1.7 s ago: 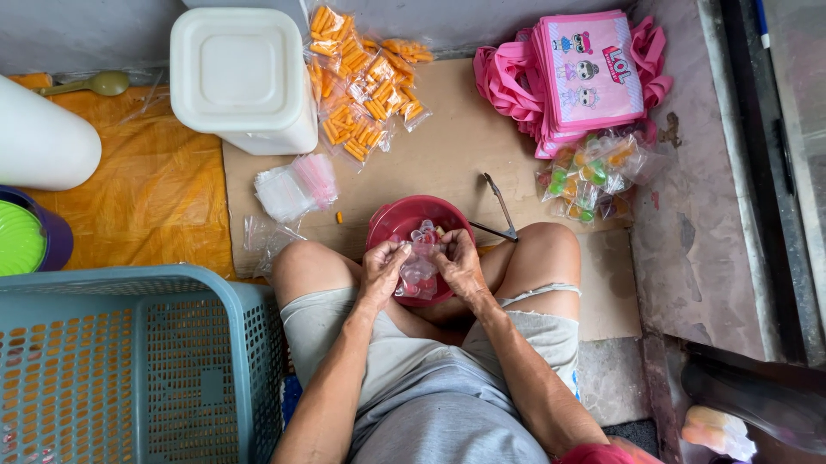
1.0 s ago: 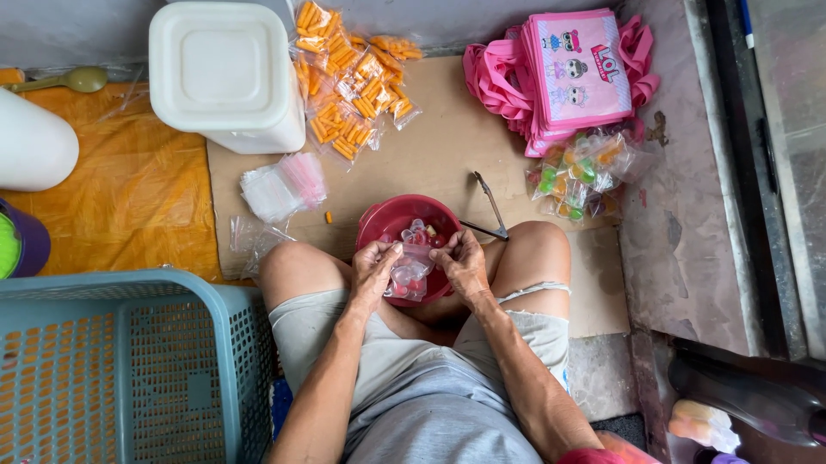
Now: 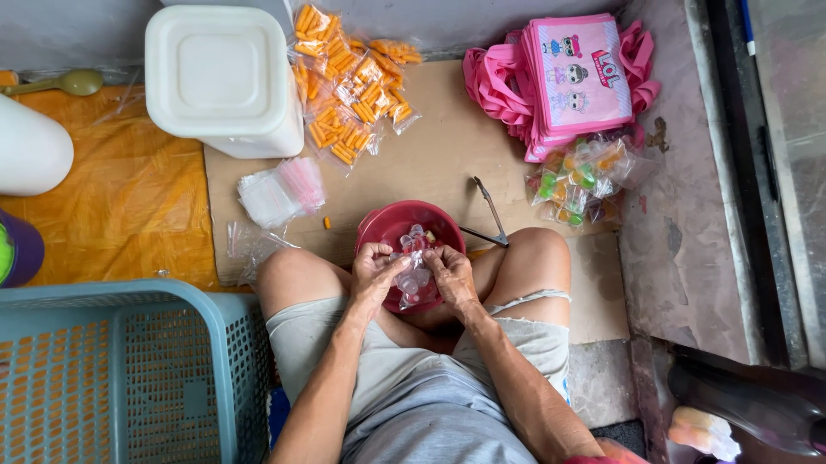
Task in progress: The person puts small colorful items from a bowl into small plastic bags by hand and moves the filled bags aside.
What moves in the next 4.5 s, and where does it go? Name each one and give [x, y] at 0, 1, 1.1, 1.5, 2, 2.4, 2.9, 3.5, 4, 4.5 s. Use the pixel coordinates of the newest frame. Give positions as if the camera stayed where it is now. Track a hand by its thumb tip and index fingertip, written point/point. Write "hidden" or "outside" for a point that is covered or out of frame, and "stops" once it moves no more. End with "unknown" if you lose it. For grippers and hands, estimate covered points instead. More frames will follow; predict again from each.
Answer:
small clear zip bag: [412, 277] [515, 212] [604, 171] [617, 138] stops
small clear zip bag: hidden hidden hidden hidden hidden hidden [261, 194] [372, 246] [397, 253] [396, 252]
left hand: [406, 253]/[389, 248] [384, 241]/[378, 244] [382, 242]/[375, 245] [338, 208]/[325, 201] [297, 206]/[297, 201] [272, 206]/[259, 205] [272, 195]/[267, 201] [382, 260]/[380, 263] [393, 273]/[398, 268] [407, 270]/[380, 256]
right hand: [426, 253]/[425, 262] [511, 218]/[516, 215] [590, 192]/[594, 197] [561, 264]/[577, 259] [556, 264]/[572, 258] [554, 264]/[570, 257] [554, 265]/[568, 258] [395, 271]/[401, 260] [413, 271]/[409, 267] [420, 267]/[417, 259]

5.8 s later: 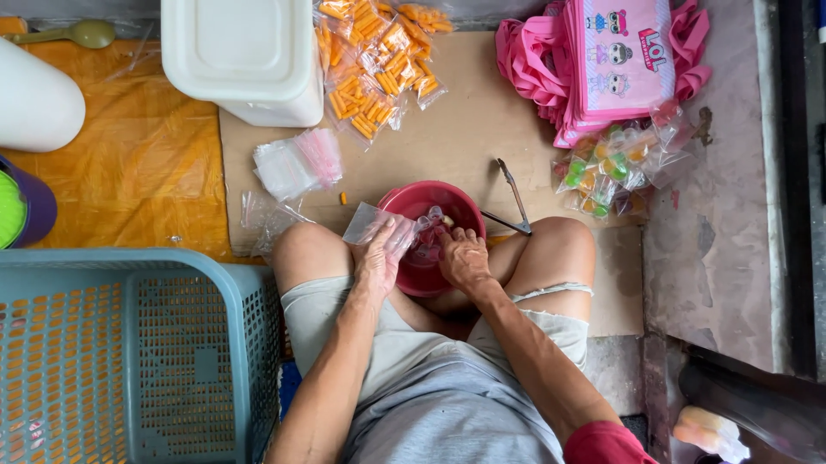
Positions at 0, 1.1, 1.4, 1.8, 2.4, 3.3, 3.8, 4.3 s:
small clear zip bag: [378, 228] [384, 226] [384, 225] [382, 226] [405, 229] [404, 232] [396, 228] [398, 229]
left hand: [395, 217]/[395, 215] [403, 221]/[388, 216] [402, 222]/[386, 219] [399, 221]/[386, 217] [422, 234]/[409, 220] [398, 221]/[396, 212] [382, 217]/[379, 211] [408, 231]/[393, 218]
right hand: [445, 254]/[445, 243] [441, 235]/[437, 228] [429, 247]/[440, 241] [427, 238]/[432, 221] [419, 236]/[414, 220] [415, 251]/[400, 238] [423, 253]/[426, 245] [425, 268]/[425, 255]

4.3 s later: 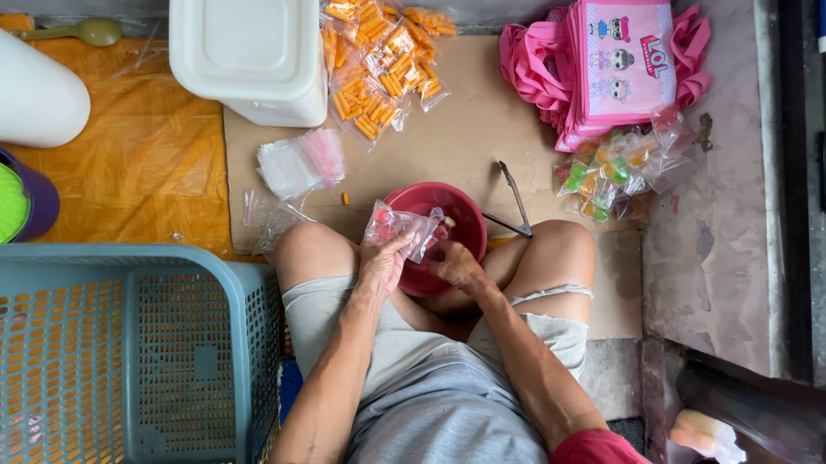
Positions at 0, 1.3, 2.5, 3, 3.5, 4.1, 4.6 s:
small clear zip bag: [400, 231] [392, 229] [404, 227] [404, 227] [405, 225] [419, 233] [438, 250]
left hand: [410, 233]/[395, 220] [407, 228]/[388, 215] [422, 229]/[400, 213] [424, 234]/[403, 214] [405, 220]/[396, 213] [410, 226]/[404, 220] [435, 240]/[432, 245]
right hand: [427, 270]/[427, 256] [431, 229]/[429, 220] [431, 244]/[439, 231] [426, 237]/[434, 226] [428, 246]/[424, 241] [439, 238]/[440, 240] [448, 241]/[457, 230]

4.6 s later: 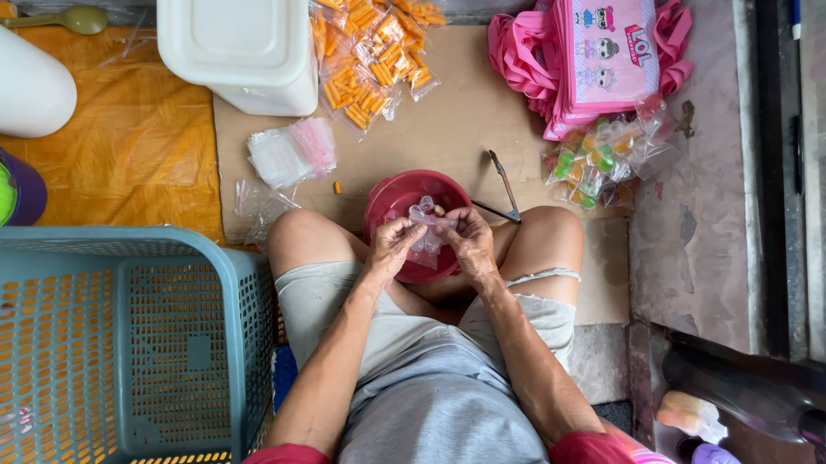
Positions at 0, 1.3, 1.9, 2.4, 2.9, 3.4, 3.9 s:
small clear zip bag: [427, 238] [428, 241] [427, 244] [431, 245] [436, 240] [426, 243] [564, 191]
left hand: [423, 229]/[421, 234] [425, 230]/[423, 236] [430, 238]/[421, 225] [422, 241]/[409, 223] [415, 235]/[400, 222] [403, 227]/[391, 221] [403, 225]/[386, 220]
right hand: [437, 230]/[446, 219] [433, 230]/[447, 219] [429, 241]/[442, 229] [437, 238]/[449, 228] [440, 238]/[452, 229] [427, 248]/[435, 239] [564, 194]/[566, 202]

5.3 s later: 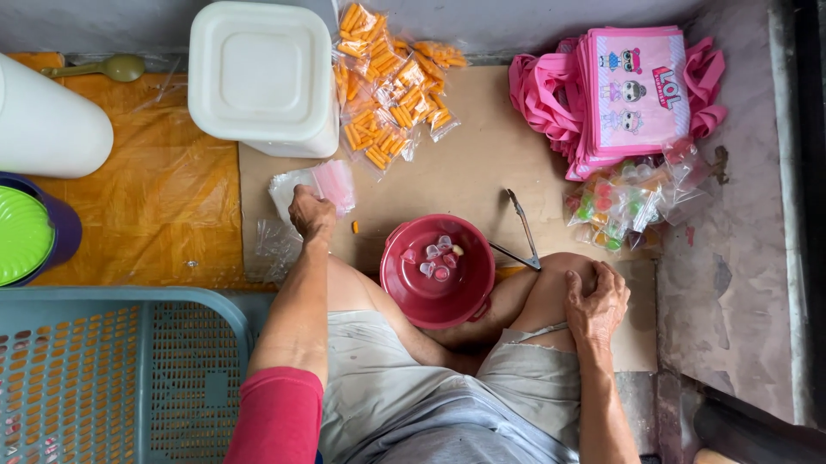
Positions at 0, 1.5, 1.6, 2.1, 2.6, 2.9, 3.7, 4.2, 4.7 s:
small clear zip bag: [292, 191] [422, 271] [421, 274] [427, 270] [417, 268] [399, 260] [388, 255] [402, 261] [401, 258]
left hand: [322, 200]/[315, 195] [445, 292]/[429, 273] [445, 285]/[431, 271] [453, 285]/[439, 271] [431, 268]/[428, 273] [401, 252]/[399, 255] [392, 248]/[397, 251] [418, 266]/[400, 255] [418, 256]/[401, 254]
right hand: [568, 275]/[593, 265] [453, 290]/[461, 274] [454, 283]/[461, 274] [445, 283]/[451, 270] [440, 270]/[435, 283] [462, 260]/[460, 253] [445, 281]/[447, 264] [451, 293]/[450, 277] [428, 294]/[439, 280]

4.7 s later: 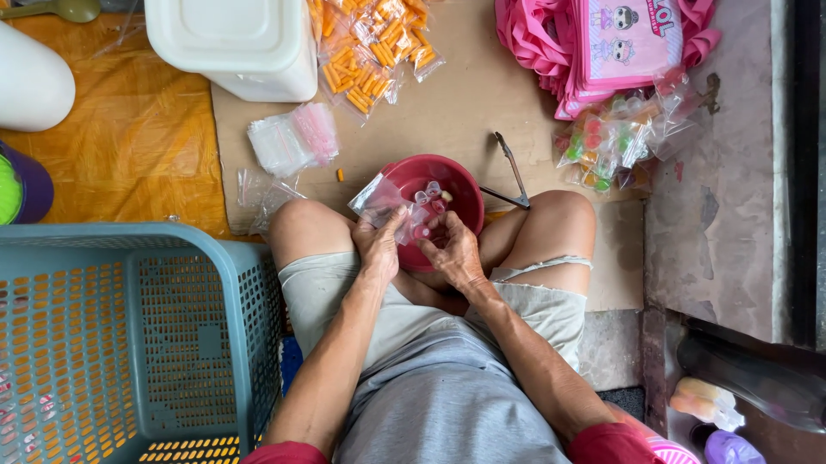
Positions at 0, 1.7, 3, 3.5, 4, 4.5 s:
left hand: [405, 206]/[389, 206] [395, 211]/[390, 199] [401, 206]/[397, 193] [389, 204]/[390, 189] [380, 197]/[377, 185] [403, 214]/[384, 202]
right hand: [417, 243]/[427, 229] [417, 233]/[419, 224] [420, 233]/[406, 225] [415, 226]/[410, 228] [428, 210]/[426, 202] [424, 223]/[423, 225]

